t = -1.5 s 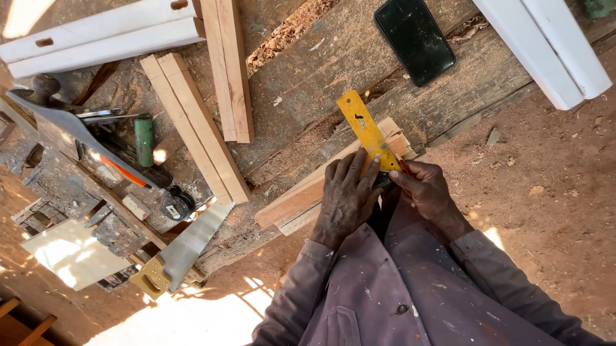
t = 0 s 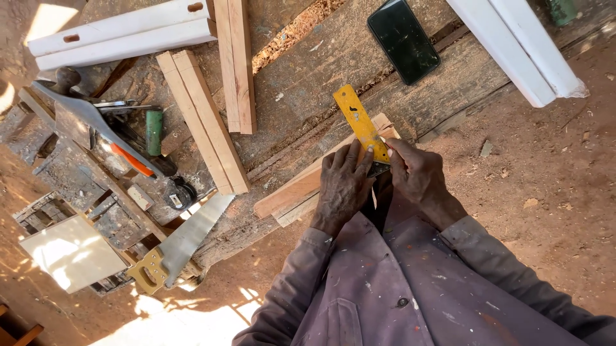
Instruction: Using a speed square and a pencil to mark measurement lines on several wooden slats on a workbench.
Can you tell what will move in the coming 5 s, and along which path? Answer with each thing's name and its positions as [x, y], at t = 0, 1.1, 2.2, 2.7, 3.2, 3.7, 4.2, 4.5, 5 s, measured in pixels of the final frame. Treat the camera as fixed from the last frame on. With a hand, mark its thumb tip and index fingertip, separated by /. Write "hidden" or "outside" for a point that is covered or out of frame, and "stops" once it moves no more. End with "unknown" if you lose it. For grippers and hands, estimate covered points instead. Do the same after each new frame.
yellow try square with black handle: [364, 130] [362, 132] [472, 146] [494, 176] [443, 169] [448, 161] [381, 148] [383, 147] [391, 148]
red pencil: [389, 149] [404, 160] [499, 175] [515, 211] [474, 198] [480, 189] [417, 161] [417, 163] [446, 160]
reddish wooden slat: [316, 175] [316, 171] [296, 92] [295, 69] stops
light wooden slat: hidden hidden [331, 171] [331, 171] [320, 175] [326, 197] [346, 205] [349, 195] [354, 196]
left hand: [373, 177]/[372, 147] [372, 185]/[370, 154] [293, 131]/[282, 133] [314, 131]/[301, 128] [326, 176]/[315, 168] [340, 202]/[323, 188] [392, 206]/[363, 176] [401, 193]/[394, 164] [404, 192]/[398, 170]
right hand: [392, 150]/[384, 143] [392, 160]/[395, 163] [480, 182]/[477, 175] [496, 213]/[491, 209] [457, 201]/[456, 197] [461, 194]/[460, 192] [408, 167]/[407, 169] [406, 169]/[405, 175] [436, 157]/[439, 174]

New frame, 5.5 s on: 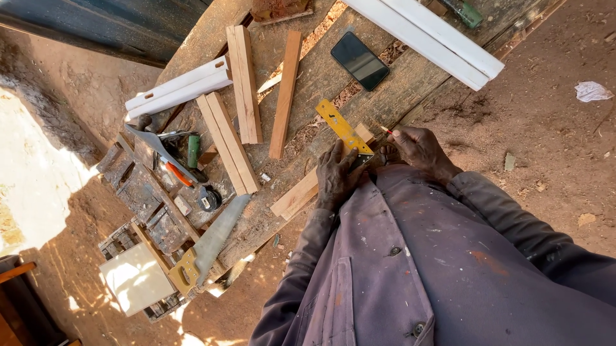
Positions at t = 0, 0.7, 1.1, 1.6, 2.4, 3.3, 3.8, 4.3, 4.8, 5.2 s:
yellow try square with black handle: [346, 131] [346, 131] [345, 130] [344, 131] [344, 131] [389, 111] [351, 139] [346, 130] stops
red pencil: [390, 133] [381, 142] [372, 146] hidden hidden [430, 135] [387, 152] [379, 150] stops
left hand: [365, 165]/[356, 148] [365, 165]/[356, 148] [365, 166]/[356, 147] [364, 166]/[356, 147] [366, 167]/[355, 149] [330, 174]/[317, 160] [347, 168]/[330, 155] [362, 169]/[356, 151] stops
right hand: [395, 130]/[391, 145] [386, 145]/[383, 142] [377, 148]/[371, 145] [371, 144]/[367, 144] [371, 141]/[376, 153] [409, 135]/[409, 139] [372, 158]/[371, 161] [364, 156]/[366, 159] [365, 155]/[365, 157] [388, 136]/[381, 144]

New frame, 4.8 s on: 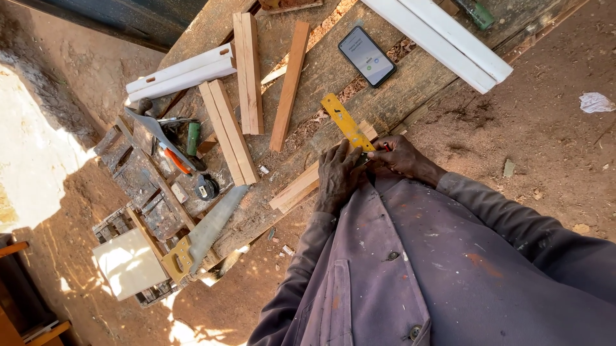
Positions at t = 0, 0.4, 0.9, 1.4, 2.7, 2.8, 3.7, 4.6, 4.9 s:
yellow try square with black handle: [349, 126] [350, 126] [350, 127] [349, 128] [382, 117] [385, 118] [357, 136] [350, 125] [349, 125]
red pencil: [383, 146] [384, 143] [387, 139] [361, 114] [419, 139] [421, 141] [394, 151] [383, 143] [384, 143]
left hand: [364, 167]/[360, 148] [364, 166]/[360, 147] [365, 167]/[360, 147] [364, 168]/[360, 148] [334, 169]/[323, 157] [332, 168]/[323, 158] [345, 166]/[331, 162] [368, 168]/[358, 142] [367, 168]/[357, 143]
right hand: [367, 153]/[368, 154] [392, 135]/[384, 142] [385, 125]/[388, 139] [352, 106]/[360, 118] [404, 143]/[402, 144] [405, 143]/[403, 144] [380, 157]/[377, 159] [373, 150]/[372, 150] [374, 150]/[373, 150]

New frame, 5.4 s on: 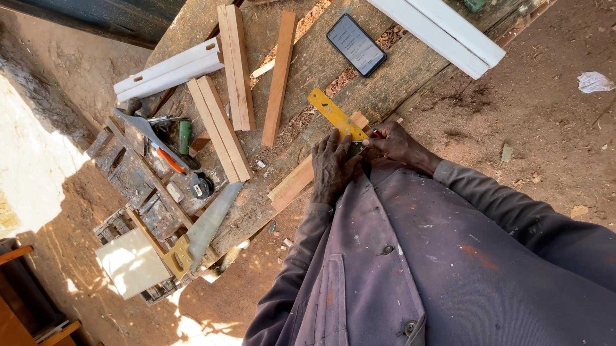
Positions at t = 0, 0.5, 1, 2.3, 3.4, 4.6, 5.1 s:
yellow try square with black handle: [340, 117] [341, 117] [340, 118] [340, 118] [396, 97] [339, 127] [337, 118]
red pencil: [377, 134] [379, 134] [392, 135] [386, 128] [432, 124] [373, 138] [370, 134]
light wooden slat: [318, 160] [317, 159] [317, 160] [316, 162] [293, 147] [316, 160] [315, 159]
left hand: [360, 158]/[349, 135] [360, 158]/[349, 134] [361, 155]/[350, 134] [361, 157]/[350, 134] [304, 157]/[286, 155] [339, 160]/[333, 163] [359, 154]/[346, 131]
right hand: [364, 140]/[364, 142] [364, 139]/[363, 141] [388, 111]/[382, 125] [379, 134]/[387, 141] [414, 128]/[416, 132] [357, 147]/[364, 154] [354, 143]/[359, 146]

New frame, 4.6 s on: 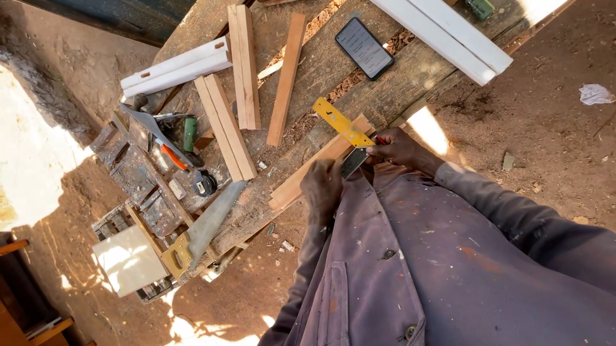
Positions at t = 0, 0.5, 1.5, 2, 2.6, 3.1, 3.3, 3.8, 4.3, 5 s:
yellow try square with black handle: [346, 128] [344, 119] [343, 120] [342, 121] [339, 121] [342, 121] [341, 121] [368, 124] [353, 131] [342, 122]
red pencil: [380, 140] [377, 136] [377, 137] [368, 113] [367, 136] [378, 135] [376, 140] [411, 139] [394, 142] [380, 136]
left hand: [345, 161]/[338, 163] [365, 156]/[352, 132] [364, 157]/[353, 133] [366, 157]/[354, 134] [365, 158]/[355, 134] [365, 158]/[354, 135] [363, 158]/[351, 135] [330, 169]/[321, 152] [338, 167]/[322, 154] [366, 159]/[352, 139]
right hand: [363, 149]/[370, 155] [360, 145]/[365, 148] [373, 132]/[372, 141] [363, 115]/[373, 128] [364, 138]/[357, 135] [375, 137]/[382, 147] [365, 147]/[367, 149] [396, 148]/[393, 146] [382, 151]/[378, 152] [365, 144]/[363, 143]

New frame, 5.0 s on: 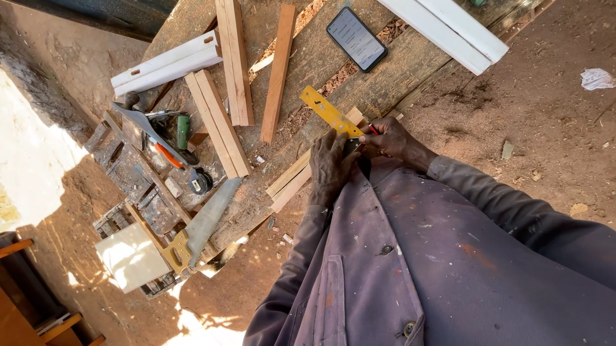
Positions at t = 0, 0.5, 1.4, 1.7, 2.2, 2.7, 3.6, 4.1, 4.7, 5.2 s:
yellow try square with black handle: [334, 115] [335, 114] [335, 114] [335, 114] [334, 114] [335, 115] [379, 96] [355, 114] [335, 116] [336, 116]
red pencil: [373, 129] [375, 129] [378, 127] [368, 122] [367, 128] [386, 124] [420, 115] [398, 127] [376, 131] [375, 132]
left hand: [360, 153]/[345, 133] [358, 150]/[347, 132] [357, 151]/[346, 133] [358, 151]/[346, 132] [358, 150]/[347, 132] [359, 149]/[347, 131] [326, 163]/[315, 152] [327, 163]/[321, 156] [361, 154]/[345, 130] [360, 155]/[346, 132]
right hand: [358, 138]/[356, 137] [362, 134]/[360, 134] [375, 112]/[371, 124] [360, 120]/[354, 113] [366, 131]/[360, 130] [370, 136]/[370, 136] [402, 119]/[401, 115] [382, 132]/[380, 125] [360, 137]/[358, 135] [361, 138]/[360, 138]

